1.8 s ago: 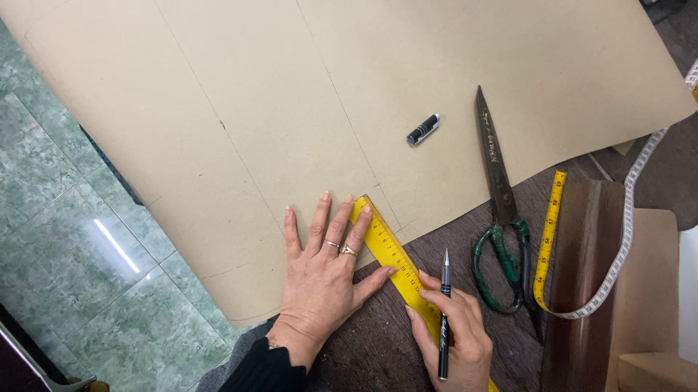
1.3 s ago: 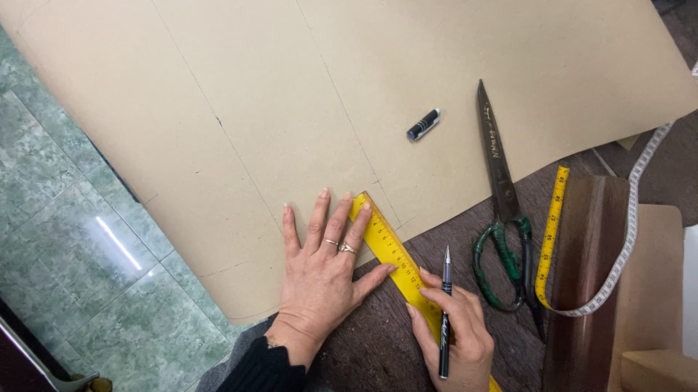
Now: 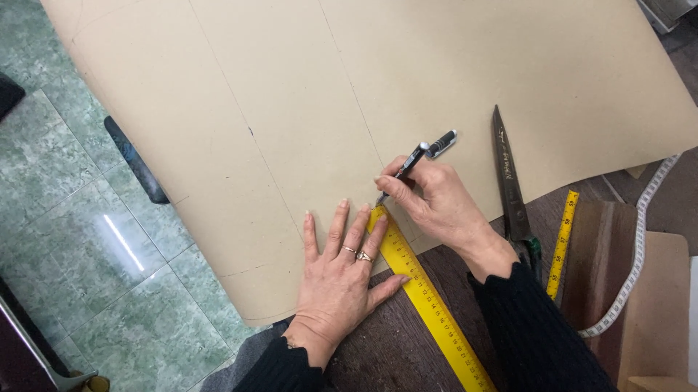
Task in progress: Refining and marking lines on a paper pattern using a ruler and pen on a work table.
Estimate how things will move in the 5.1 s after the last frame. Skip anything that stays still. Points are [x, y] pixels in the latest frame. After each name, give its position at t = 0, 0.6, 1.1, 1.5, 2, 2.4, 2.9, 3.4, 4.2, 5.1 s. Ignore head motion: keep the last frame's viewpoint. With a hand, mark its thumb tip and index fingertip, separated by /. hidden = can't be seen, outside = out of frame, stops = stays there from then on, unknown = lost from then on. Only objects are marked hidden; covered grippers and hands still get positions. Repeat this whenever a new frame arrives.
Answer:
yellow ruler: [430, 305] [426, 303] [407, 313] [406, 312] [405, 312] [404, 315] [411, 325] [408, 321] [404, 319] [380, 325]
black pen: [401, 174] [479, 305] [451, 350] [452, 350] [452, 351] [461, 344] [441, 205] [410, 193] [442, 233] [420, 355]
left hand: [408, 278]/[385, 217] [405, 279]/[383, 219] [384, 291]/[363, 232] [383, 290]/[362, 231] [384, 290]/[363, 231] [385, 291]/[363, 231] [384, 291]/[362, 232] [385, 292]/[362, 233] [383, 293]/[361, 235] [357, 304]/[337, 247]
right hand: [381, 179]/[382, 184] [456, 299]/[445, 274] [416, 348]/[426, 331] [414, 349]/[428, 332] [414, 348]/[429, 332] [430, 337]/[435, 320] [422, 201]/[405, 194] [386, 198]/[383, 199] [412, 239]/[403, 228] [384, 359]/[395, 338]

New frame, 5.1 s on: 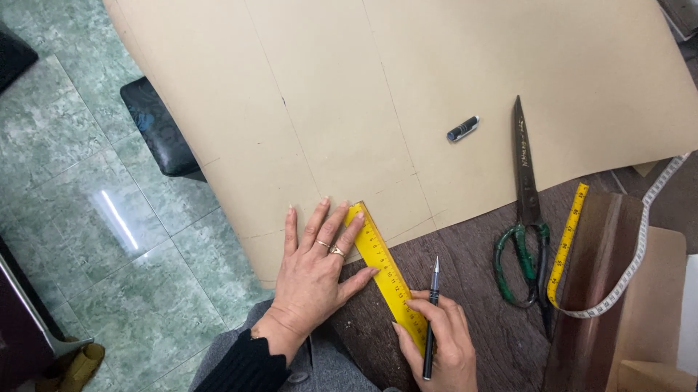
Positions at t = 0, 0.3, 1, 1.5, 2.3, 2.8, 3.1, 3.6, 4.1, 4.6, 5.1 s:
yellow ruler: [396, 290] [396, 291] [401, 301] [394, 294] [379, 268] [343, 307] [288, 308] [294, 258] [280, 255] stops
black pen: [432, 319] [431, 319] [450, 290] [383, 171] [485, 232] [475, 290] [462, 290] [434, 178] [447, 184] stops
left hand: [376, 270]/[362, 215] [375, 270]/[361, 217] [376, 271]/[362, 216] [374, 267]/[373, 226] [410, 308]/[407, 306] [379, 331]/[373, 319] [272, 303]/[231, 295] [339, 260]/[338, 223] [338, 247]/[333, 211] [337, 245]/[337, 217] [338, 245]/[338, 218]
right hand: [398, 322]/[410, 302] [398, 323]/[411, 304] [427, 286]/[423, 260] [364, 173]/[364, 183] [464, 224]/[447, 210] [455, 286]/[443, 274] [439, 294]/[434, 283] [411, 185]/[413, 175] [415, 202]/[426, 170] stops

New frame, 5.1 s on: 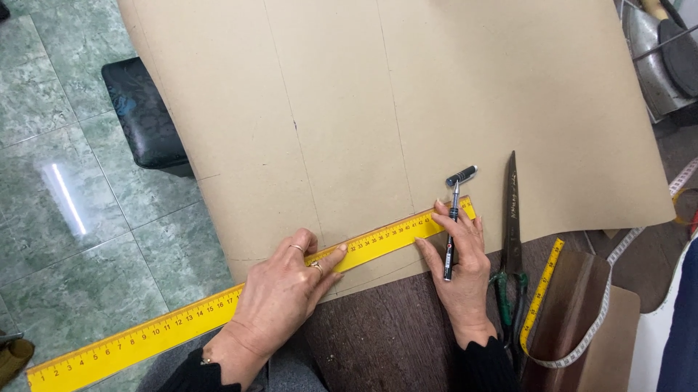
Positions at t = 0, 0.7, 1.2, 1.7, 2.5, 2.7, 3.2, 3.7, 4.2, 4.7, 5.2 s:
black pen: [452, 231] [452, 229] [452, 230] [453, 229] [481, 199] [480, 199] [482, 197] [480, 197] [468, 199] [459, 197] [456, 202]
right hand: [419, 241]/[433, 216] [419, 241]/[434, 215] [419, 241]/[435, 215] [420, 240]/[435, 214] [462, 194]/[456, 191] [460, 194]/[458, 193] [463, 191]/[460, 194] [462, 192]/[456, 197] [448, 198]/[446, 199] [438, 199]/[436, 200] [435, 202]/[432, 205]

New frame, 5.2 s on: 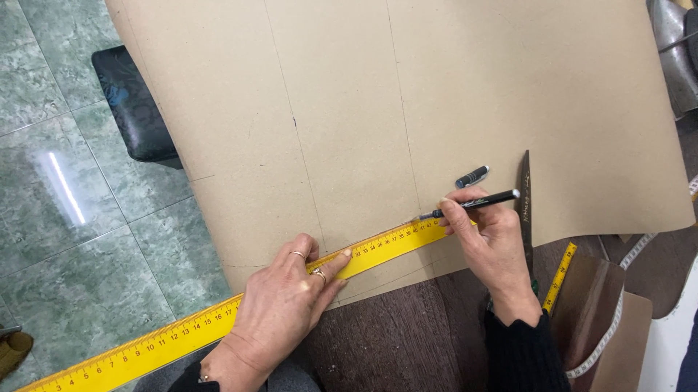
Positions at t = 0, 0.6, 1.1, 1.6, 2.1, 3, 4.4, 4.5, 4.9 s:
yellow ruler: [275, 292] [276, 291] [275, 291] [278, 289] [275, 290] [337, 271] [365, 354] stops
black pen: [467, 206] [442, 211] [435, 208] [422, 207] [406, 216] [421, 353] [415, 262] stops
left hand: [344, 284]/[345, 254] [344, 282]/[346, 253] [345, 281]/[347, 253] [347, 280]/[349, 252] [346, 282]/[348, 251] [291, 288]/[257, 234] [362, 332]/[368, 362] stops
right hand: [444, 205]/[441, 208] [422, 210]/[419, 212] [413, 206]/[409, 215] [399, 207]/[396, 218] [382, 217]/[380, 225] [373, 361]/[397, 330] [397, 256]/[393, 244] stops

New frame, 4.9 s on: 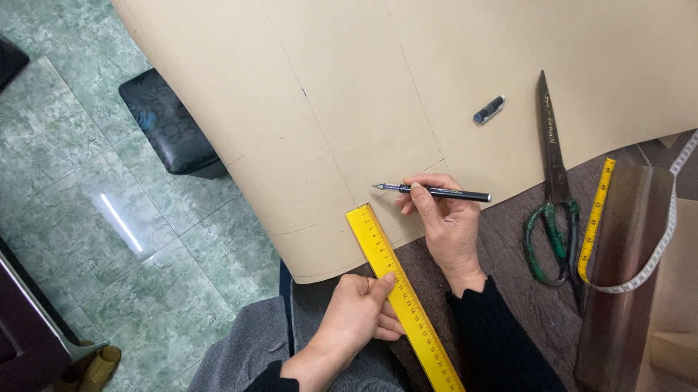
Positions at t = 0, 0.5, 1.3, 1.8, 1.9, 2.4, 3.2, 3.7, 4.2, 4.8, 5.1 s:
yellow ruler: [404, 298] [406, 299] [403, 297] [403, 296] [402, 295] [402, 296] [401, 296] [386, 300] stops
black pen: [432, 192] [434, 193] [421, 172] [418, 165] [419, 164] [417, 166] [413, 168] [419, 172] stops
left hand: [395, 276]/[405, 303] [397, 276]/[406, 304] [395, 276]/[405, 307] [394, 274]/[403, 305] [394, 273]/[402, 306] [394, 275]/[402, 308] [394, 275]/[405, 308] [383, 286]/[390, 318] stops
right hand: [414, 187]/[407, 183] [415, 187]/[409, 185] [402, 178]/[396, 182] [399, 169]/[391, 175] [400, 168]/[392, 174] [397, 171]/[391, 177] [392, 173]/[390, 181] [401, 172]/[392, 177] stops

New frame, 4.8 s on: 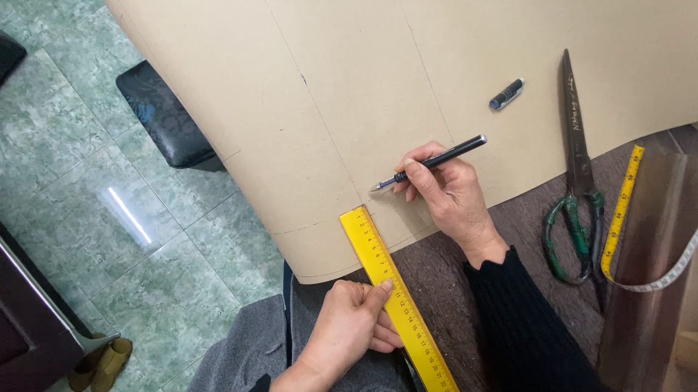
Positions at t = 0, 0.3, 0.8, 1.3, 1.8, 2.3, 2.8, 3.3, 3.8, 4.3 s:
yellow ruler: [397, 301] [397, 301] [397, 301] [398, 302] [399, 302] [399, 301] [399, 298] [380, 291] [360, 270] [248, 299]
black pen: [430, 164] [429, 164] [428, 165] [419, 169] [420, 168] [419, 167] [410, 167] [481, 206] [497, 260] [446, 189]
left hand: [392, 283]/[401, 316] [391, 283]/[400, 316] [391, 283]/[400, 317] [393, 283]/[401, 319] [393, 284]/[400, 319] [393, 282]/[401, 319] [394, 280]/[398, 317] [363, 269]/[372, 301] [247, 277]/[247, 309] [357, 271]/[354, 231]
right hand: [409, 164]/[400, 171] [408, 165]/[399, 172] [408, 165]/[399, 174] [397, 172]/[391, 180] [398, 171]/[392, 179] [397, 171]/[391, 179] [388, 173]/[385, 181] [454, 213]/[428, 209] [462, 263]/[466, 261] [425, 198]/[408, 180]

